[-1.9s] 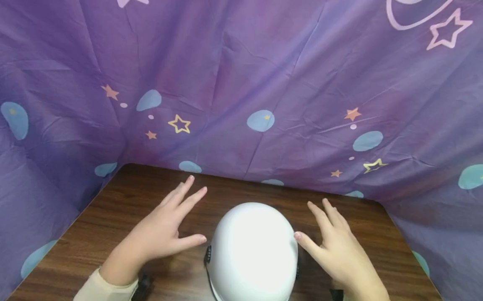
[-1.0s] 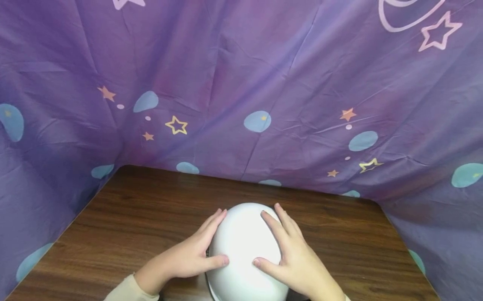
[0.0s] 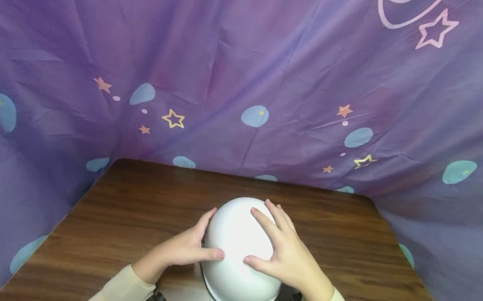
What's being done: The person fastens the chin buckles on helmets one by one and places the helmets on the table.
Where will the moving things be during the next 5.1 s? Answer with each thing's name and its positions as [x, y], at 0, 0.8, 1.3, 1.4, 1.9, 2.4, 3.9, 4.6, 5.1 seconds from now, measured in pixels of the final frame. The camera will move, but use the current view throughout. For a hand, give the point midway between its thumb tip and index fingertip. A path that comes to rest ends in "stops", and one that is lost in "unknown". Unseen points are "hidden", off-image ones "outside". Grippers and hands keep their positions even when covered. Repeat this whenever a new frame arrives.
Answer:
white helmet: [241, 249] [242, 243] [242, 242] [243, 242] [246, 239] [250, 239] [259, 242] stops
left hand: [226, 225] [230, 222] [233, 225] [235, 226] [238, 230] [243, 236] [252, 250] [246, 251] [246, 252]
right hand: [255, 231] [267, 223] [266, 224] [267, 224] [270, 225] [271, 226] unknown

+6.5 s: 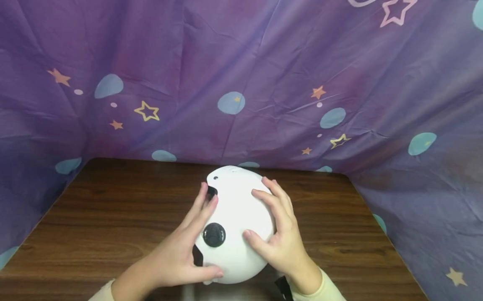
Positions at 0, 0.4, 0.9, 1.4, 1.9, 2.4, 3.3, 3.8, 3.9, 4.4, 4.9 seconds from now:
white helmet: [235, 224] [235, 224] [236, 219] [238, 219] [239, 219] [240, 221] [239, 220] [237, 218] [237, 217] [234, 218] [230, 213]
left hand: [227, 231] [223, 225] [221, 220] [231, 226] [233, 232] [236, 241] [236, 238] [234, 240] [234, 241] [230, 240] [222, 217]
right hand: [255, 211] [256, 210] [257, 207] [256, 206] [253, 208] [248, 216] [244, 214] [252, 210] [254, 208] [253, 206] [249, 206]

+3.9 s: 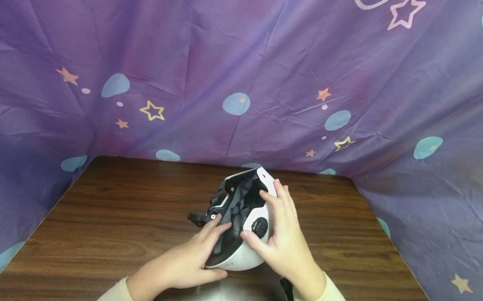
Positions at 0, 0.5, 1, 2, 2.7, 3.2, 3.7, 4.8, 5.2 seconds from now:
white helmet: [241, 218] [238, 219] [234, 214] [231, 219] [230, 227] [235, 228] [236, 232] [245, 231] [244, 229]
left hand: [237, 242] [234, 240] [225, 218] [212, 205] [209, 202] [215, 205] [220, 210] stops
right hand: [259, 209] [257, 207] [253, 207] [257, 213] [263, 210] [269, 210] [264, 209] [248, 228] [255, 224]

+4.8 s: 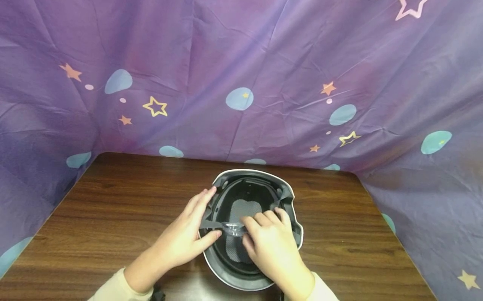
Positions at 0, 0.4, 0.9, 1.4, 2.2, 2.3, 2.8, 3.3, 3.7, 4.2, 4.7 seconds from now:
white helmet: [248, 227] [248, 225] [248, 226] [257, 227] [260, 225] stops
left hand: [225, 207] [223, 205] [223, 206] [231, 212] [234, 218] [233, 219] [227, 210] [227, 207] [226, 206] [219, 203] [217, 202]
right hand: [251, 224] [259, 220] [265, 221] [237, 227] [238, 226] [237, 228] [247, 228] [241, 253] [251, 254] [256, 244] [256, 237]

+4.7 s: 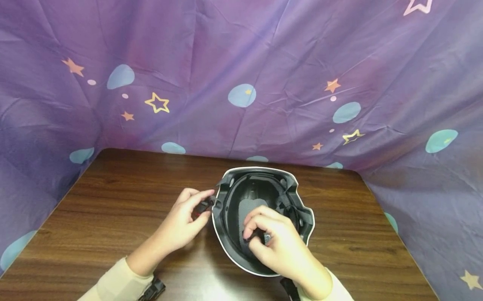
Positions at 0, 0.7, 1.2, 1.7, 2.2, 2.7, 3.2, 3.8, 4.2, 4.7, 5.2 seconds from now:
left hand: [219, 199] [212, 194] [205, 200] [193, 200] [199, 195] [216, 204] [220, 211] [222, 222] [223, 223] [228, 226] [228, 229]
right hand: [257, 234] [251, 232] [252, 225] [254, 223] [250, 226] [256, 215] [259, 208] [252, 216] [253, 215] [249, 219] [249, 218]

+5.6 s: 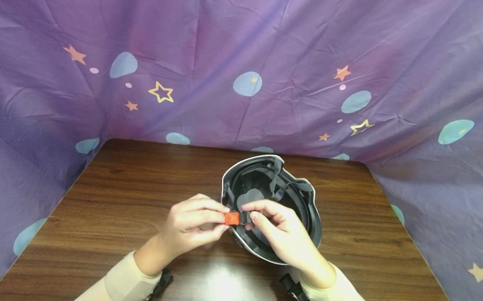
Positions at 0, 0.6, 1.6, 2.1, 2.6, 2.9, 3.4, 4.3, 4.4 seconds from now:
white helmet: [271, 209] [270, 210] [270, 209] [271, 208] [270, 210] [271, 210] [262, 211] [247, 210] [246, 208]
left hand: [234, 220] [237, 223] [241, 224] [240, 220] [235, 213] [234, 204] [230, 194] [224, 187] [226, 189]
right hand: [253, 211] [250, 214] [245, 223] [257, 215] [267, 200] [273, 195] [276, 196] [270, 195] [270, 196]

